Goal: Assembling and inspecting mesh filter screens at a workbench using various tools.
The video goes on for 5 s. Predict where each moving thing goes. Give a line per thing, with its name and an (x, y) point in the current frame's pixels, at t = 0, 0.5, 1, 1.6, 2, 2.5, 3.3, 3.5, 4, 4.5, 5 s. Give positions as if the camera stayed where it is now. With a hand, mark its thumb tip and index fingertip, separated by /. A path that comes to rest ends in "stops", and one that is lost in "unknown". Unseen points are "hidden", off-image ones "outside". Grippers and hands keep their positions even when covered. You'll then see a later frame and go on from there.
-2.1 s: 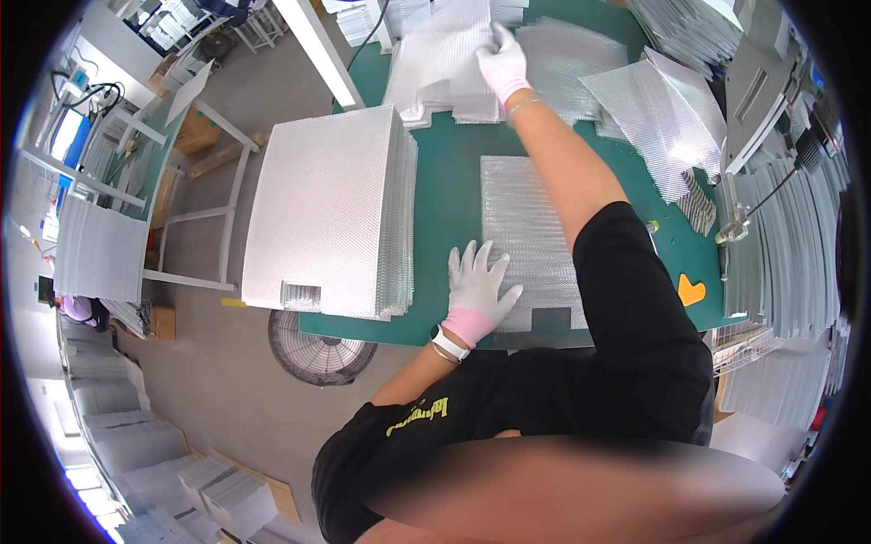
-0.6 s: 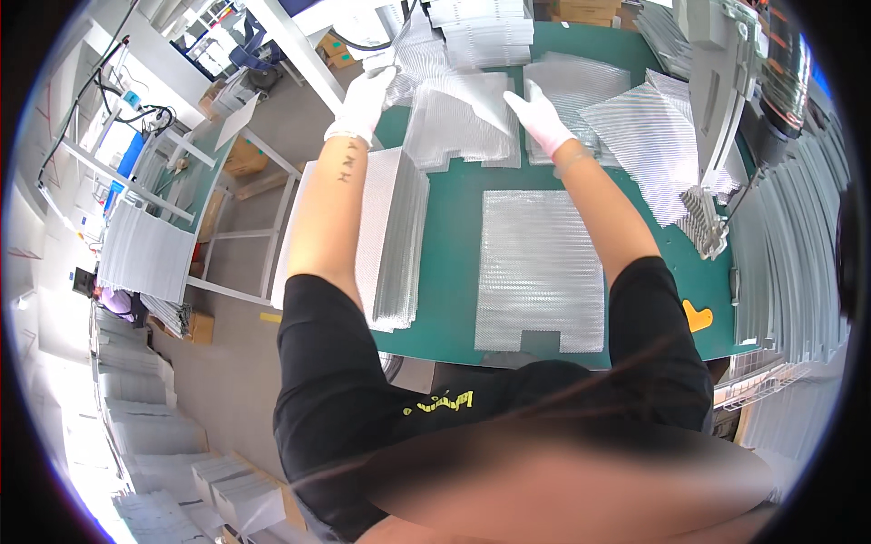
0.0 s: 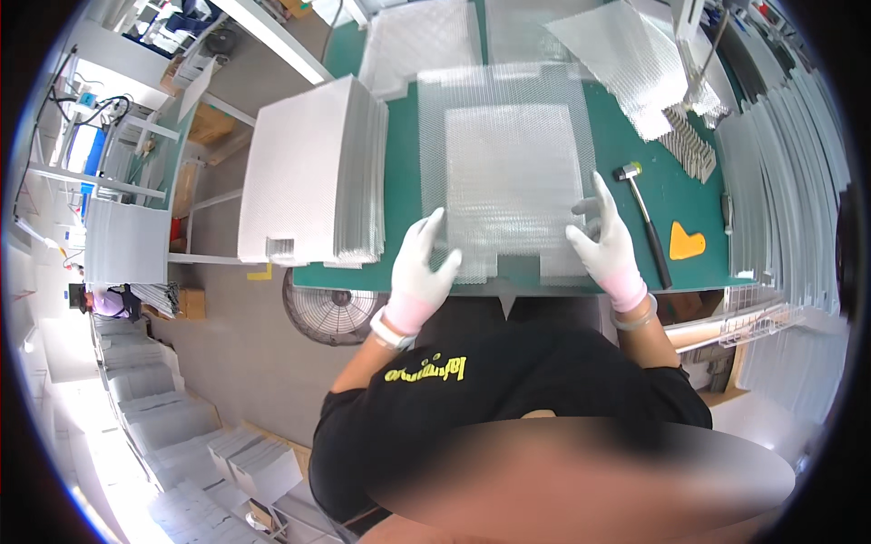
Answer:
notched metal mesh sheet: (506, 166) (510, 192) (510, 187) (514, 187) (514, 187) hidden hidden hidden hidden hidden hidden
notched metal mesh sheet: (619, 61) (619, 61) (619, 61) (637, 44) (500, 108) (510, 178) (512, 185) (512, 185) (513, 183) (517, 219) (523, 220)
gray-green plastic latch: hidden hidden hidden hidden hidden hidden hidden hidden hidden (701, 160) (642, 220)
left hand: (457, 255)/(439, 210) (478, 247)/(461, 215) (476, 247)/(461, 215) (475, 232)/(452, 196) (487, 185)/(495, 157) (469, 232)/(426, 192) (487, 240)/(458, 197) (487, 239)/(458, 196) (482, 235)/(461, 191) (467, 267)/(445, 228) (481, 321)/(496, 319)
right hand: (572, 231)/(597, 175) (564, 229)/(586, 187) (563, 231)/(578, 197) (681, 109)/(679, 96) (569, 195)/(567, 168) (584, 235)/(612, 177) (569, 237)/(582, 197) (569, 234)/(581, 196) (639, 173)/(646, 162) (703, 173)/(709, 149) (714, 198)/(726, 180)

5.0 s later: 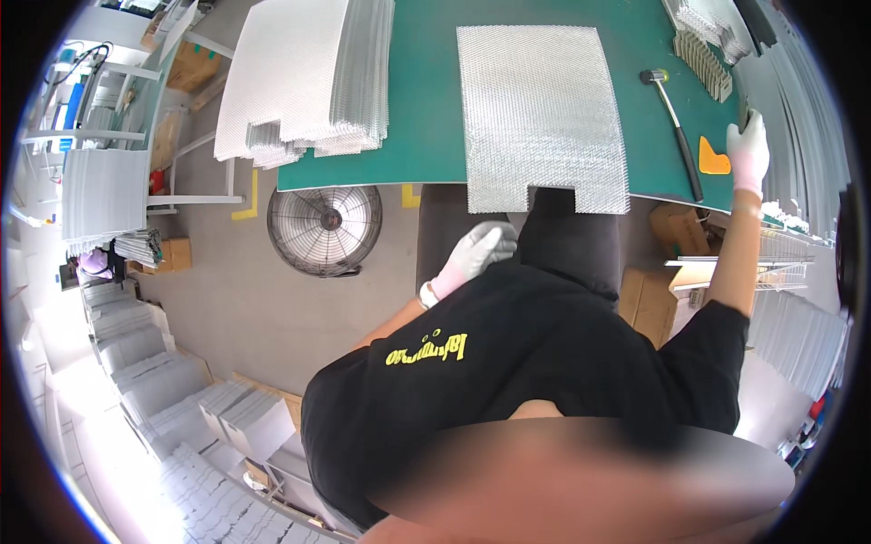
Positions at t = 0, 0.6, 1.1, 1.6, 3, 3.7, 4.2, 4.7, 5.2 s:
notched metal mesh sheet: (540, 116) (537, 117) (537, 117) (536, 116) (546, 110) (552, 136) (578, 113) (586, 102) (586, 102)
gray-green plastic latch: (677, 125) (551, 222) (555, 222) (555, 224) (555, 216) (606, 222) (598, 192) (588, 170) (588, 170)
aluminum frame strip: hidden hidden hidden hidden hidden hidden hidden (706, 260) (575, 262)
left hand: (496, 228)/(510, 229) (508, 200)/(517, 206) (509, 202)/(518, 208) (508, 201)/(519, 208) (557, 188)/(568, 152) (580, 217)/(597, 185) (558, 166)/(580, 145) (564, 276)/(572, 264) (313, 240)/(379, 216)
right hand: (733, 121)/(744, 107) (553, 227)/(538, 221) (552, 225)/(540, 224) (549, 230)/(539, 228) (555, 210)/(536, 213) (602, 211)/(591, 210) (564, 237)/(557, 225) (638, 259)/(639, 255) (688, 254)/(663, 240)

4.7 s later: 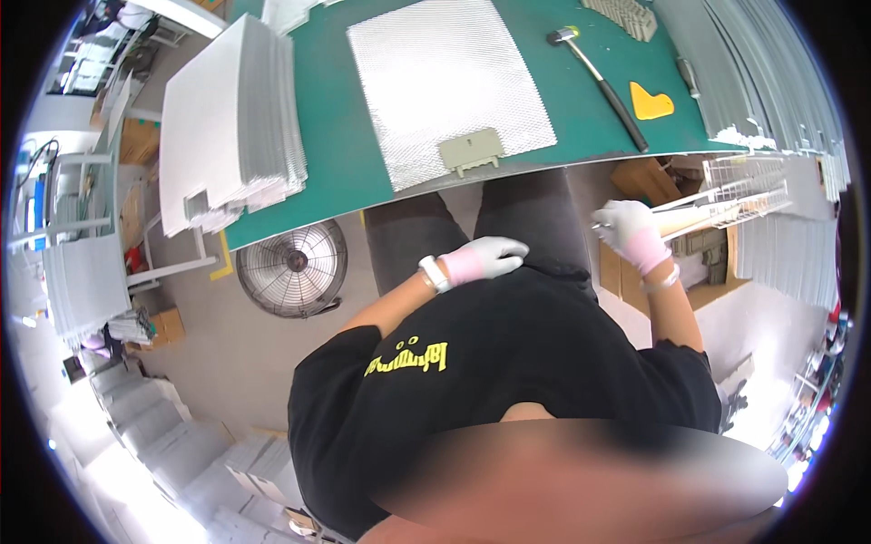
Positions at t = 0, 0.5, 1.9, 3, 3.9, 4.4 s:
notched metal mesh sheet: (446, 84) (446, 84) (446, 84) (446, 84) (417, 91) (401, 106)
gray-green plastic latch: (471, 150) (471, 150) (471, 150) (471, 150) (438, 163) (427, 172)
aluminum frame strip: (674, 212) (517, 250) (556, 193) (543, 160) (558, 184) (563, 190)
left hand: (523, 264)/(531, 249) (253, 287)/(307, 251) (355, 68)/(342, 65) (503, 74)/(510, 67) (511, 89)/(522, 85) (342, 131)/(359, 106)
right hand: (599, 228)/(599, 224) (652, 210)/(621, 202) (509, 64)/(518, 49) (541, 161)/(542, 128) (530, 110)/(525, 87) (512, 95)/(510, 88)

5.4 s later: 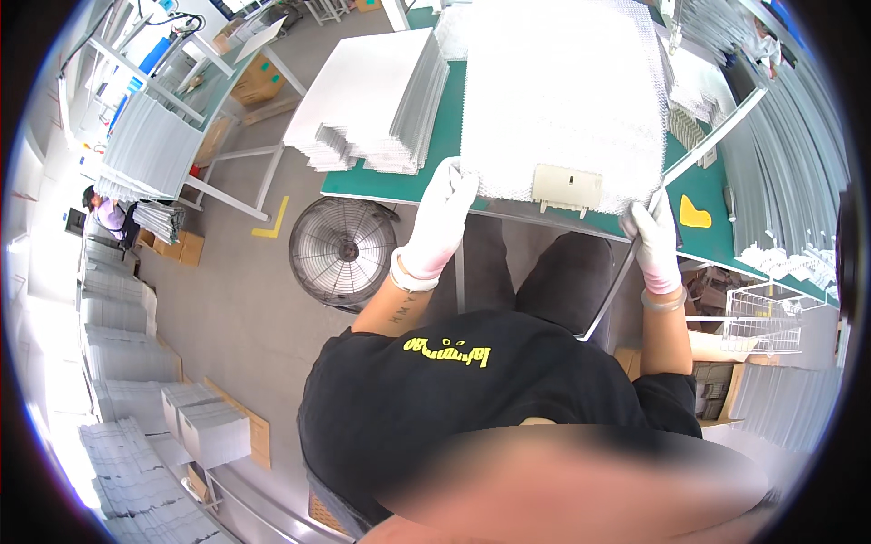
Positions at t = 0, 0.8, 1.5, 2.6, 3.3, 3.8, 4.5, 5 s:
notched metal mesh sheet: (565, 98) outside (563, 17) (573, 28) (556, 67) (563, 194) (572, 197) (574, 183)
gray-green plastic latch: (566, 188) (564, 62) (551, 147) (549, 156) (543, 170) (552, 161) (546, 171) (546, 161)
aluminum frame strip: (622, 272) (641, 154) (652, 123) (634, 148) (639, 130) (637, 144) (637, 170) (638, 143)
left hand: (477, 175)/(472, 185) (485, 56)/(463, 67) (499, 138)/(496, 127) (474, 64)/(457, 81) (443, 60)/(442, 44) (423, 248)/(500, 195) (464, 181)/(509, 184) (484, 213)/(501, 210)
right hand: (635, 200)/(635, 178) (650, 71)/(655, 72) (609, 150)/(612, 136) (649, 95)/(656, 113) (667, 67)/(662, 67) (711, 234)/(688, 216) (687, 261)/(685, 248) (694, 205)/(680, 196)

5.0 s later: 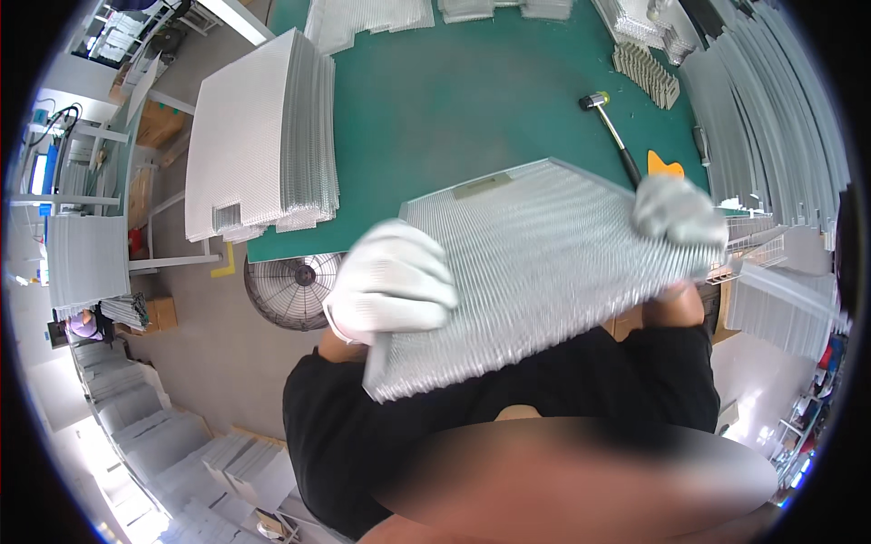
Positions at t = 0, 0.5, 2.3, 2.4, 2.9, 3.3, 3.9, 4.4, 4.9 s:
notched metal mesh sheet: (524, 272) (529, 292) (474, 95) (474, 93) (464, 99) (480, 110) (482, 124) (467, 145) (456, 141)
gray-green plastic latch: (482, 185) (485, 193) (480, 185) (481, 182) (481, 186) (482, 184) (481, 207) (471, 219) (460, 226)
aluminum frame strip: (612, 185) (614, 224) (617, 92) (605, 78) (609, 89) (601, 149) (615, 150) (606, 175) (596, 179)
left hand: (419, 327)/(438, 312) (441, 239)/(451, 206) (318, 72)/(309, 66) (326, 73)/(314, 63) (325, 85)/(318, 80) (330, 123)/(322, 116) (336, 117)/(330, 113) (337, 100)/(316, 68) (336, 77)/(279, 66)
right hand: (684, 265)/(667, 244) (650, 316)/(660, 308) (566, 94)/(608, 34) (531, 169)/(590, 103) (558, 169)/(562, 121) (638, 51)/(632, 34) (636, 69)/(603, 12) (588, 94)/(521, 19) (545, 78)/(466, 31)

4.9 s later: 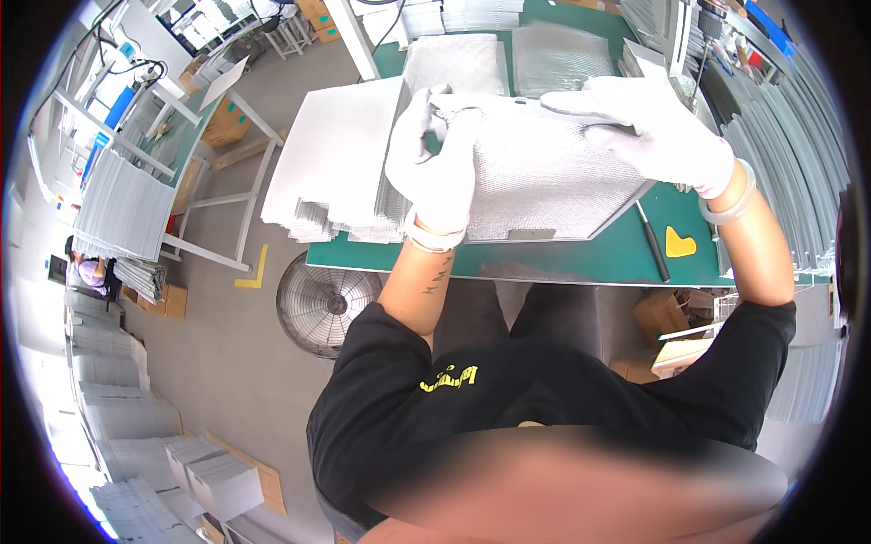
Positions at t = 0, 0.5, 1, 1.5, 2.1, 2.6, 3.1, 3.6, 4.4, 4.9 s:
notched metal mesh sheet: (538, 174) (535, 175) (608, 209) (531, 156) (528, 157) (522, 169) (525, 151) (526, 148) (509, 163) hidden
gray-green plastic latch: (531, 234) (530, 235) (495, 181) (466, 141) (465, 142) (467, 153) (471, 137) (478, 136) (485, 133) hidden
aluminum frame strip: (623, 207) (619, 211) (418, 131) (542, 120) (541, 122) (529, 149) (539, 115) (540, 116) (487, 158) hidden
black-handled mallet: (645, 226) (645, 226) (645, 220) (773, 206) (701, 218) (658, 237) (658, 237) (658, 237) hidden hidden
gray hanging power screwdriver: (694, 41) (694, 41) (694, 41) (694, 41) (694, 41) (703, 89) (697, 90) (691, 91) (684, 89) (682, 148)
left hand: (458, 117)/(422, 95) (447, 126)/(433, 96) (615, 178)/(649, 169) (658, 188)/(662, 127) (654, 185)/(662, 131) (650, 206)/(650, 189) (656, 177)/(642, 175) (657, 175)/(651, 170) (649, 191)/(648, 185) (649, 200)/(644, 194)
right hand: (597, 138)/(557, 105) (596, 135)/(557, 106) (653, 248)/(658, 232) (754, 279)/(766, 240) (697, 282)/(706, 240) unknown

